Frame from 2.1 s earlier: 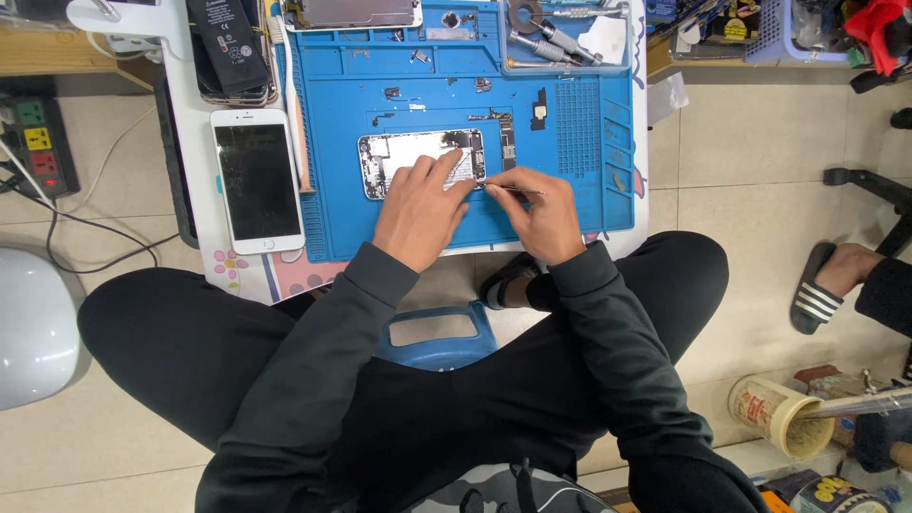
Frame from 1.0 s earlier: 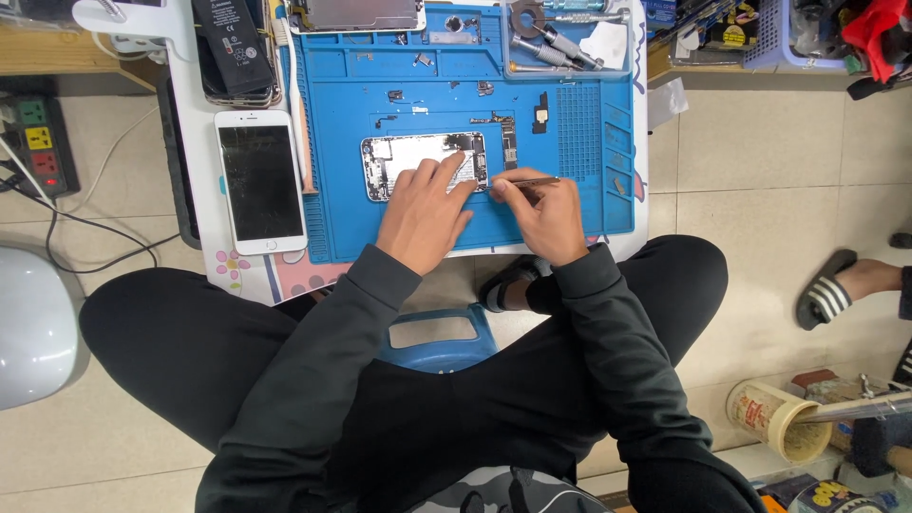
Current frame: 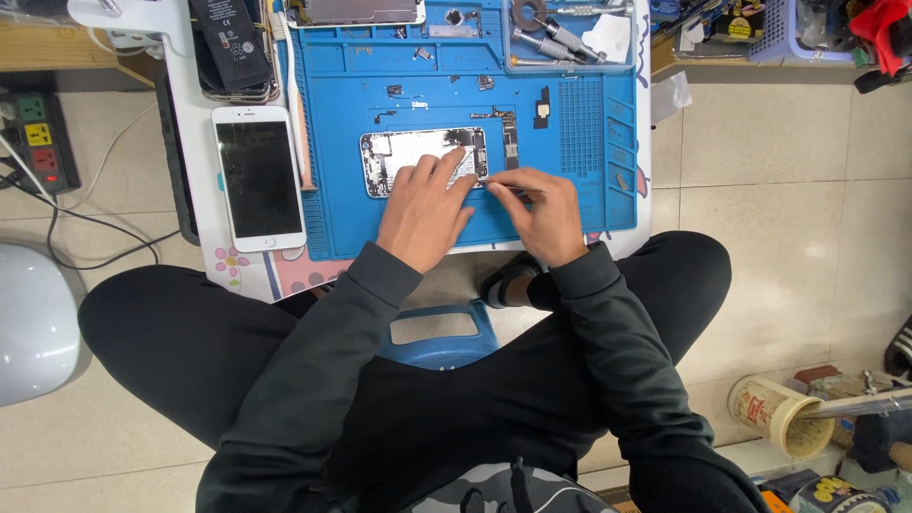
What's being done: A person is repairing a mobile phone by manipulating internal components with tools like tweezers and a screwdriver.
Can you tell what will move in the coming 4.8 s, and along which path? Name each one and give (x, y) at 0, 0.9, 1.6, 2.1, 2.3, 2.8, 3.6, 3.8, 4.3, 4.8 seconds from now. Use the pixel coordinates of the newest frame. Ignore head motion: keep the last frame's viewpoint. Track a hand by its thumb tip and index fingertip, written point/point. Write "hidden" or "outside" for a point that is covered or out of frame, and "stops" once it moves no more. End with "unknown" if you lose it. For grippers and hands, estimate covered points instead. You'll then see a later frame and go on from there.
metal tweezers: (516, 188) (523, 184) (531, 176) (509, 187) (507, 194) (523, 179) (510, 190) stops

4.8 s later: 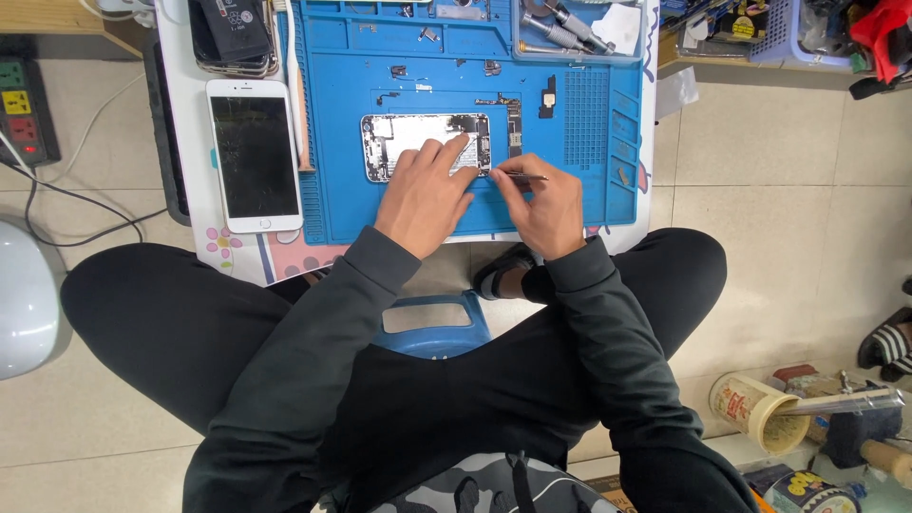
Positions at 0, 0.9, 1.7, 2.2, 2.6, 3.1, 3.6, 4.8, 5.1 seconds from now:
metal tweezers: (517, 175) (519, 175) (518, 176) (532, 165) (515, 182) (535, 171) (537, 173) (554, 184) (544, 201)
left hand: (469, 192)/(470, 175) (470, 189)/(472, 176) (470, 190)/(472, 175) (471, 190)/(473, 173) (470, 191)/(472, 167) (470, 190)/(477, 168) (471, 190)/(475, 168) (477, 163)/(484, 165) (476, 162)/(482, 165)
right hand: (495, 170)/(498, 170) (497, 170)/(500, 170) (497, 170)/(498, 170) (504, 163)/(501, 167) (496, 175)/(490, 172) (509, 164)/(500, 170) (511, 168)/(503, 169) (518, 173)/(519, 161) (506, 180)/(500, 177)

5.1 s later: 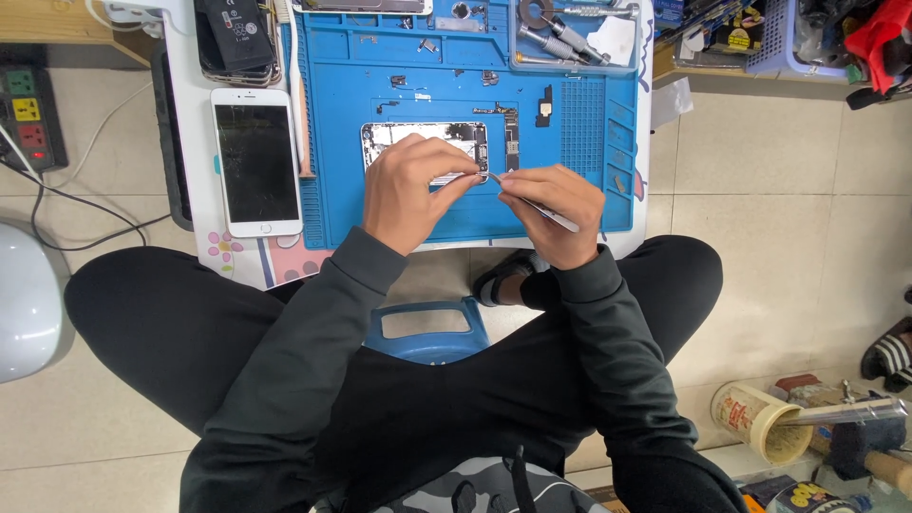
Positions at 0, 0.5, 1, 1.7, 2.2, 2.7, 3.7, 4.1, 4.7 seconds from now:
metal tweezers: (539, 207) (535, 206) (530, 206) (433, 215) (430, 220) (430, 218) (432, 219) (542, 180) (498, 171)
tiny black phone part: hidden hidden (481, 180) (396, 212) (393, 214) (393, 212) (395, 213) (413, 209) hidden
left hand: (472, 169)/(478, 172) (472, 171)/(478, 173) (451, 183)/(457, 151) (377, 189)/(386, 152) (377, 189)/(385, 152) (378, 191)/(385, 152) (379, 194)/(387, 153) (389, 172)/(386, 135) (462, 165)/(459, 142)
right hand: (501, 186)/(495, 184) (499, 186)/(492, 192) (495, 187)/(487, 187) (406, 214)/(403, 212) (402, 217)/(398, 218) (405, 215)/(400, 216) (406, 217)/(401, 216) (523, 152)/(498, 147) (484, 181)/(490, 157)

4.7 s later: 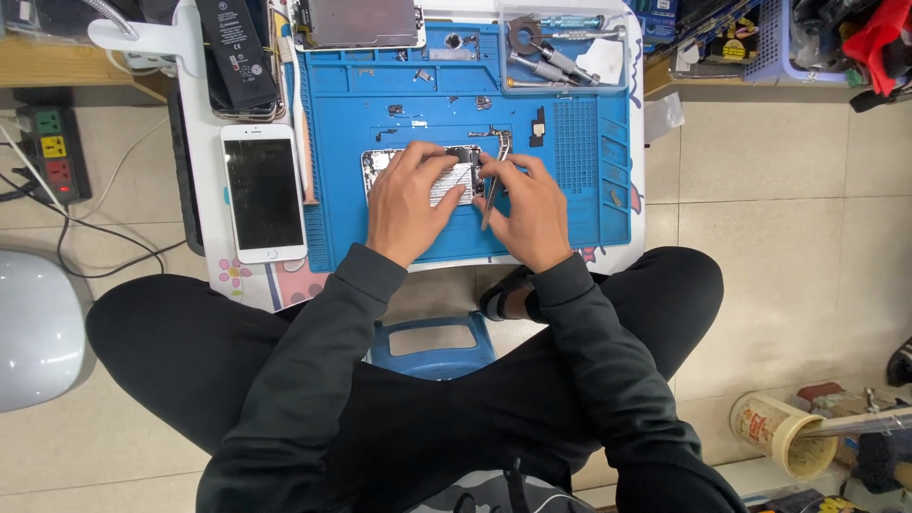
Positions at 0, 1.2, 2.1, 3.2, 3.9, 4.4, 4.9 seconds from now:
left hand: (458, 187)/(453, 165) (473, 190)/(459, 160) (479, 194)/(465, 161) (489, 205)/(470, 159) (489, 214)/(483, 164) (458, 164)/(474, 158) (459, 167)/(476, 162)

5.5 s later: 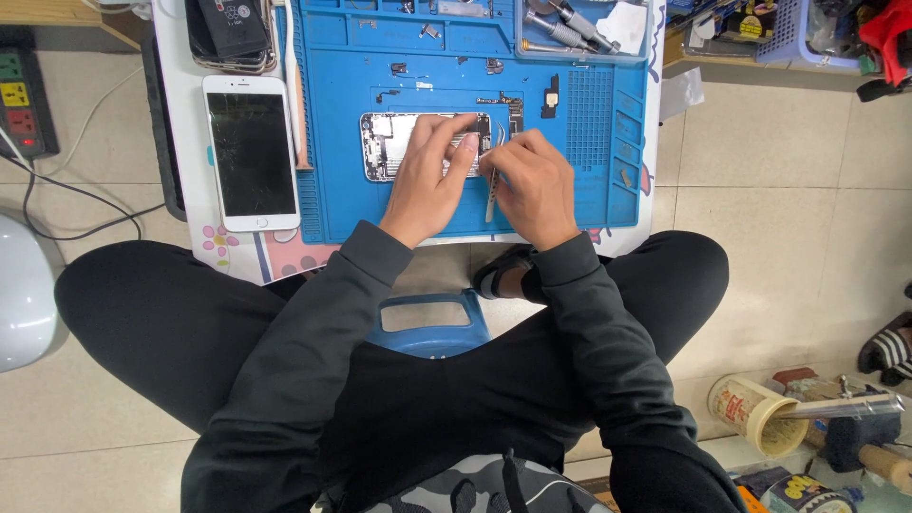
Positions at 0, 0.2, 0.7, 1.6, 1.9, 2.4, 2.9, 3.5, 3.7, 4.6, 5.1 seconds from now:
metal tweezers: (493, 182) (493, 183) (491, 184) (551, 164) (535, 174) (543, 178) (536, 193) (565, 171) (564, 170) (550, 181) (584, 189)
black flex cable assembly: (482, 130) (479, 127) (478, 129) (473, 110) (485, 114) (498, 116) (467, 143) (300, 7) (316, 6) (355, 16) outside
left hand: (470, 138)/(475, 121) (472, 140)/(469, 118) (480, 147)/(468, 124) (462, 133)/(448, 98) (455, 135)/(454, 101) (469, 149)/(451, 106) (468, 148)/(467, 128) (295, 5)/outside (316, 9)/outside (339, 12)/(372, 5) (363, 59)/(372, 20)
right hand: (488, 165)/(489, 177) (487, 163)/(489, 177) (486, 165)/(490, 178) (524, 133)/(535, 151) (491, 156)/(521, 159) (502, 157)/(526, 175) (493, 171)/(515, 187) (522, 157)/(541, 158) (524, 158)/(540, 159) (515, 165)/(527, 159) (574, 157)/(557, 119)

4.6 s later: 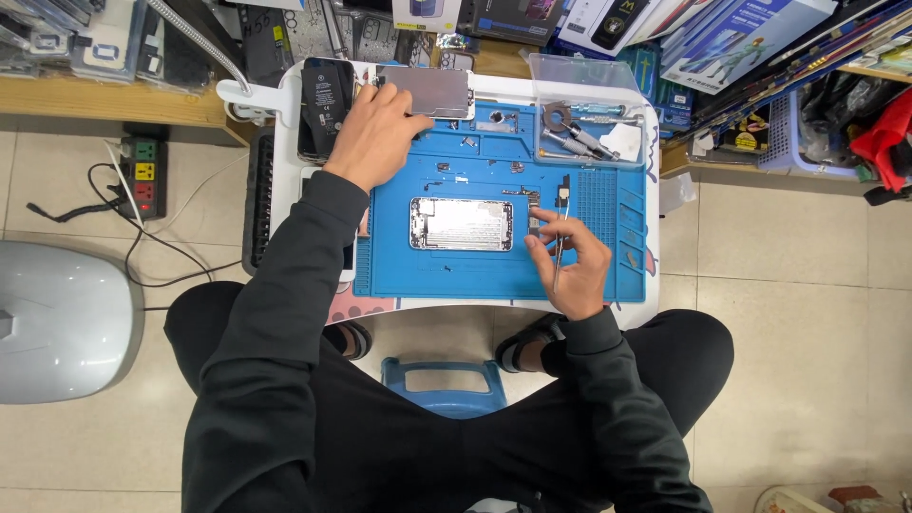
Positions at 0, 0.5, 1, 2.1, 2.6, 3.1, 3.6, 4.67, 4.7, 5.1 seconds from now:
metal tweezers: (559, 251) (586, 258) (578, 237) (576, 219) (576, 242) (574, 241) (590, 223) (536, 253) stops
silver phone back housing: (460, 224) (460, 224) (461, 221) (458, 226) (484, 249) (507, 298) (486, 293) stops
left hand: (405, 125)/(429, 121) (420, 157)/(429, 132) (485, 249)/(494, 231) (500, 246)/(515, 200) (520, 229)/(515, 188) (500, 261)/(509, 231) (481, 242)/(494, 224) (497, 249)/(502, 231) stops
right hand: (530, 237)/(541, 233) (576, 232)/(564, 204) (542, 235)/(569, 197) (578, 225)/(568, 212) (535, 239)/(552, 224) (555, 230)/(547, 219) (582, 228)/(583, 203) (527, 243)/(515, 237) stops

